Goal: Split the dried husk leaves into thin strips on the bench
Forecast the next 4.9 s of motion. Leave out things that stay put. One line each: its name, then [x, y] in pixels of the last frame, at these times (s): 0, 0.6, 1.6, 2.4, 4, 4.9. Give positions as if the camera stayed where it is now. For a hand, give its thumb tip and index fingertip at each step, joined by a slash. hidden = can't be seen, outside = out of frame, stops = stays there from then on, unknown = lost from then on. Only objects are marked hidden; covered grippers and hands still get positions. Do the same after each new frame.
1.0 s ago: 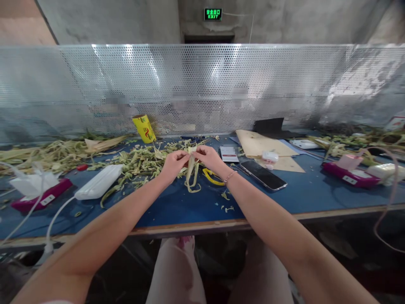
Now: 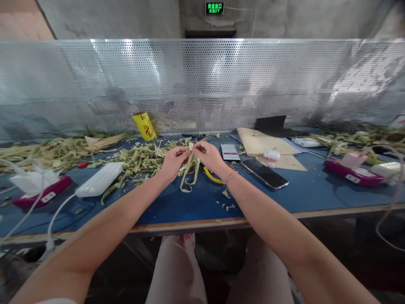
pale green dried husk leaf: [190, 160] [189, 162] [190, 163] [189, 160] [186, 160] [196, 154]
left hand: [193, 151]/[190, 153] [190, 151]/[188, 155] [189, 151]/[187, 159] [187, 148]/[187, 155] [184, 148]/[183, 156] [194, 154]/[193, 157]
right hand: [192, 150]/[193, 152] [193, 153]/[193, 155] [191, 152]/[194, 157] [191, 156]/[195, 159] [186, 158]/[186, 163] [202, 140]/[205, 143]

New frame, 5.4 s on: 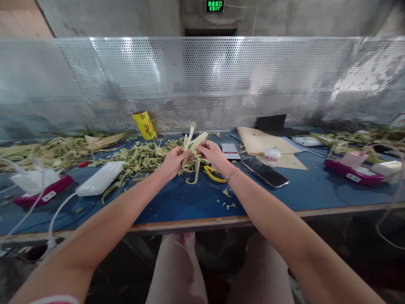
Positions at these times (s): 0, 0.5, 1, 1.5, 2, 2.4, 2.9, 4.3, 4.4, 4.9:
pale green dried husk leaf: [192, 149] [192, 153] [192, 163] [191, 164] [192, 166] [194, 163] [194, 161] [196, 156] stops
left hand: [191, 151]/[187, 152] [198, 155]/[194, 155] [192, 151]/[189, 155] [190, 149]/[188, 151] [192, 154]/[187, 157] [190, 153]/[186, 148] [186, 146]/[189, 143] [194, 153]/[190, 156] [193, 152]/[189, 155] [196, 158]/[193, 157]
right hand: [196, 147]/[199, 148] [194, 148]/[197, 150] [190, 154]/[195, 160] [189, 151]/[194, 158] [193, 151]/[198, 158] [200, 148]/[203, 153] [196, 148]/[199, 153] [196, 147]/[197, 147] [197, 146]/[197, 146] [198, 145]/[199, 145]

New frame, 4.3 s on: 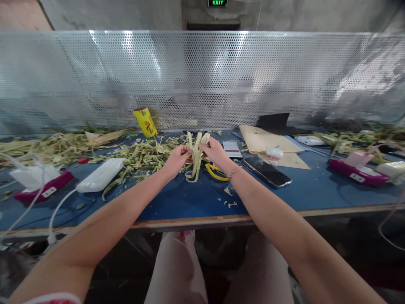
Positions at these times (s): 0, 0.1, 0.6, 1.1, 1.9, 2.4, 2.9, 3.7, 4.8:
right hand: [197, 145]/[198, 144] [198, 144]/[199, 144] [200, 142]/[200, 143] [200, 143]/[201, 143] [197, 151]/[196, 147] [197, 149]/[198, 145] [198, 150]/[198, 146] [199, 148]/[202, 146] [200, 146]/[207, 144]

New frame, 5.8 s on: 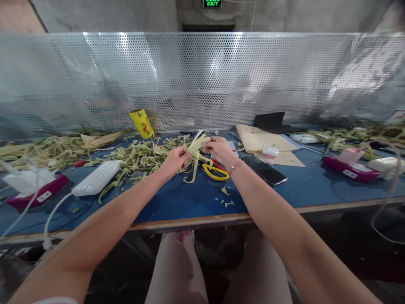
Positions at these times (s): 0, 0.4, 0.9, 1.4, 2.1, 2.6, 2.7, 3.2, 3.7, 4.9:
pale green dried husk leaf: [196, 148] [196, 148] [195, 148] [194, 149] [193, 149] [194, 150] [194, 150] [193, 151] [196, 143] [190, 161]
thin split husk strips: hidden hidden hidden hidden hidden hidden hidden hidden [156, 150] [162, 155]
left hand: [194, 153]/[188, 158] [193, 153]/[189, 158] [194, 154]/[188, 158] [191, 153]/[186, 157] [195, 155]/[191, 156] [194, 151]/[194, 156] [193, 151]/[192, 156] [183, 147]/[184, 150] [142, 139]/[144, 141] [193, 151]/[187, 157]
right hand: [200, 144]/[205, 143] [201, 143]/[205, 141] [206, 142]/[209, 139] [212, 138]/[216, 136] [195, 146]/[199, 147] [190, 147]/[194, 148] [191, 147]/[195, 149] [192, 146]/[194, 146] [204, 133]/[208, 135] [186, 153]/[193, 160]

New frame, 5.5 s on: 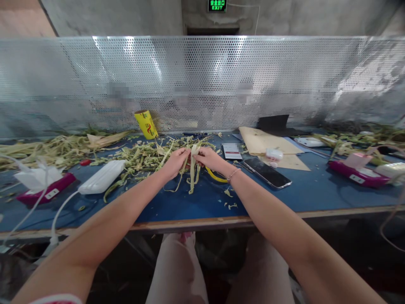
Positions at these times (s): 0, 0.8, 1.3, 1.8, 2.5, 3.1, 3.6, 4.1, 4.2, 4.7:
pale green dried husk leaf: [193, 161] [196, 158] [192, 152] [198, 157] [198, 157] [202, 153] [191, 152] stops
thin split husk strips: [166, 155] [177, 156] [171, 154] [165, 152] [158, 149] [160, 149] [160, 153] stops
left hand: [194, 149]/[191, 155] [177, 145]/[176, 149] [162, 142]/[166, 142] unknown
right hand: [193, 157]/[195, 159] [195, 149]/[199, 154] [192, 155]/[194, 157] [202, 164]/[201, 157] [201, 167]/[197, 165] [214, 150]/[207, 144] [201, 156]/[193, 153] [189, 159]/[193, 160] [190, 156]/[197, 160] [195, 153]/[201, 158]

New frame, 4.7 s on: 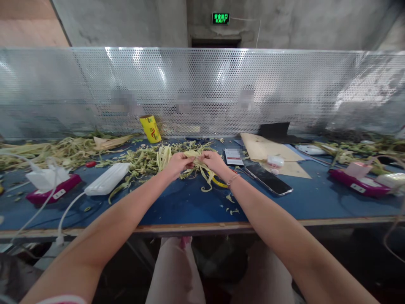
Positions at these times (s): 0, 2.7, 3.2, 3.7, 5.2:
right hand: [198, 157]/[204, 163] [207, 160]/[208, 160] [207, 159]/[208, 162] [210, 153]/[209, 157] [210, 166]/[212, 167]

